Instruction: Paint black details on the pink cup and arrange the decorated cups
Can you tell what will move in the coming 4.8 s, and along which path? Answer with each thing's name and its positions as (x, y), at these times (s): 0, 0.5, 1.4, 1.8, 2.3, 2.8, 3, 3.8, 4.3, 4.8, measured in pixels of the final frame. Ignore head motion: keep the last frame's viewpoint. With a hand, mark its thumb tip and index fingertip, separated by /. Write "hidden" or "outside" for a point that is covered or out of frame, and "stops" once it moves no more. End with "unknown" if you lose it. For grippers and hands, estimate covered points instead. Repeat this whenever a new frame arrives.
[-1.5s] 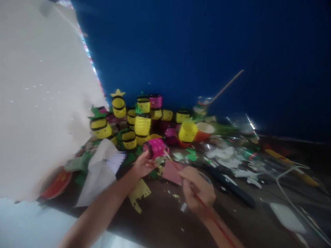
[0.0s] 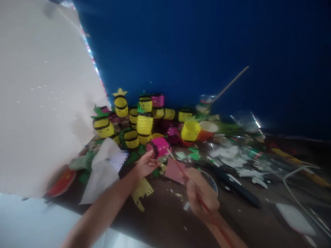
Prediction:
long red paintbrush: (199, 198) (198, 201) (197, 203) (197, 204) (192, 203) (192, 198) stops
left hand: (154, 149)/(153, 154) (156, 150)/(155, 154) (151, 146)/(154, 153) (147, 144)/(157, 150) stops
right hand: (190, 182)/(185, 176) (187, 183)/(178, 179) (184, 184)/(176, 180) (185, 186)/(178, 181) (181, 182)/(174, 178) (181, 181)/(175, 177) (184, 183)/(178, 179) (183, 180)/(177, 176) (182, 180)/(178, 173) (181, 182)/(175, 177)

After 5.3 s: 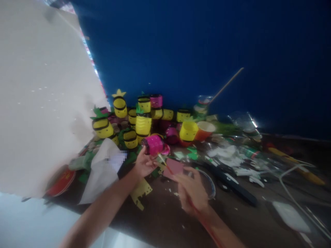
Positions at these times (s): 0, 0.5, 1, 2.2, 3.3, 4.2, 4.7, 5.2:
pink cup with black band: (153, 145) (153, 145) (152, 144) (156, 147) (162, 154) stops
long red paintbrush: (189, 198) (189, 198) (189, 197) (191, 188) (221, 166) (214, 186) (212, 189) (214, 181)
left hand: (145, 145)/(154, 150) (145, 145)/(154, 150) (144, 145)/(156, 148) (151, 148)/(155, 151) (163, 162)/(155, 143) stops
right hand: (180, 183)/(172, 178) (181, 183)/(172, 179) (182, 182)/(174, 178) (186, 181)/(181, 175) (193, 160)/(189, 159) (184, 171)/(181, 171) (182, 172)/(180, 172) (185, 170)/(182, 169)

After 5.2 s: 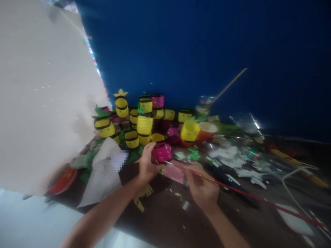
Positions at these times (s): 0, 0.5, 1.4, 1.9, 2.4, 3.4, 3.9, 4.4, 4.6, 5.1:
long red paintbrush: (216, 182) (225, 170) (216, 188) (214, 191) (215, 188) (212, 188) (210, 190) (209, 191) (216, 186) (215, 187)
left hand: (165, 162)/(155, 143) (163, 160)/(154, 142) (163, 160)/(155, 143) (163, 160)/(155, 143) (162, 160)/(156, 143) (160, 160)/(159, 146) stops
right hand: (187, 170)/(183, 169) (199, 162)/(194, 164) (192, 167)/(195, 172) (192, 171)/(192, 177) (190, 169)/(193, 170) (186, 170)/(188, 172) (185, 172)/(185, 175) (184, 173)/(185, 177) (191, 168)/(191, 171) (189, 169)/(190, 172)

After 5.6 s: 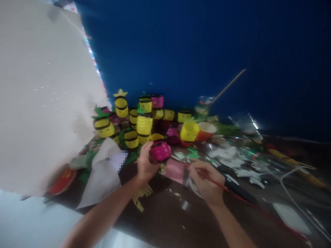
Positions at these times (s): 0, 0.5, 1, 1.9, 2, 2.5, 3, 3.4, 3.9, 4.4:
pink cup with black band: (160, 151) (161, 150) (161, 151) (152, 144) stops
long red paintbrush: (217, 184) (222, 180) (222, 178) (212, 158) (208, 156) (193, 154) (188, 137) (209, 149) (201, 192) (194, 196)
left hand: (160, 158)/(152, 142) (161, 160)/(151, 141) (162, 160)/(152, 141) (153, 149)/(151, 144) (153, 149)/(153, 146) (154, 148)/(153, 147) (153, 148)/(154, 145) (151, 145)/(154, 148) (148, 146)/(156, 151) (147, 146)/(157, 151)
right hand: (191, 166)/(191, 169) (193, 163)/(193, 167) (193, 162)/(194, 167) (180, 150)/(179, 151) (177, 149)/(176, 151) (169, 147)/(170, 153) (170, 144)/(171, 151) (187, 142)/(185, 146) (189, 175)/(181, 165) (181, 178)/(175, 173)

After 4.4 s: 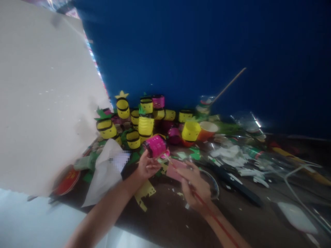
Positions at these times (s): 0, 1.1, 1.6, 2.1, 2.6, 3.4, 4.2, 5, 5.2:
pink cup with black band: (156, 146) (159, 149) (160, 151) (163, 153) (166, 156) (157, 148) (155, 147) (155, 145) (163, 150)
long red paintbrush: (197, 196) (198, 200) (200, 202) (204, 202) (214, 206) (209, 203) (202, 199) (198, 185) (193, 181)
left hand: (149, 146)/(159, 152) (155, 152)/(153, 159) (156, 154)/(154, 156) (159, 159)/(157, 155) (163, 165)/(164, 150) (152, 149)/(154, 156) (148, 147)/(158, 152) (153, 148)/(153, 154) (162, 162)/(157, 143)
right hand: (184, 178)/(177, 172) (185, 183)/(179, 176) (188, 183)/(180, 177) (190, 186)/(183, 179) (196, 187)/(188, 184) (194, 187)/(186, 187) (188, 182)/(181, 175) (192, 170)/(187, 162) (189, 168)/(184, 161)

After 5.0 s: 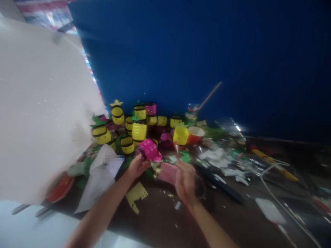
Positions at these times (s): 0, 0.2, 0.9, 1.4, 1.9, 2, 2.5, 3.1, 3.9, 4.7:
pink cup with black band: (147, 149) (154, 154) (161, 157) (153, 162) (152, 162) (152, 163) (151, 159) (88, 154) (89, 139) (89, 142)
long red paintbrush: (185, 185) (181, 181) (195, 187) (239, 202) (210, 185) (208, 184) (220, 202) (215, 195) (216, 197) (255, 177)
left hand: (145, 152)/(145, 158) (153, 165)/(149, 147) (161, 169)/(156, 144) (154, 170)/(145, 150) (153, 171)/(144, 151) (154, 171)/(145, 151) (157, 171)/(146, 151) (95, 161)/(76, 149) (87, 147)/(85, 134) (93, 150)/(82, 138)
right hand: (180, 171)/(176, 164) (177, 170)/(173, 164) (187, 163)/(183, 158) (201, 178)/(200, 175) (189, 169)/(184, 169) (187, 169)/(183, 169) (208, 184)/(205, 177) (206, 184)/(202, 177) (206, 184)/(200, 179) (229, 157)/(224, 157)

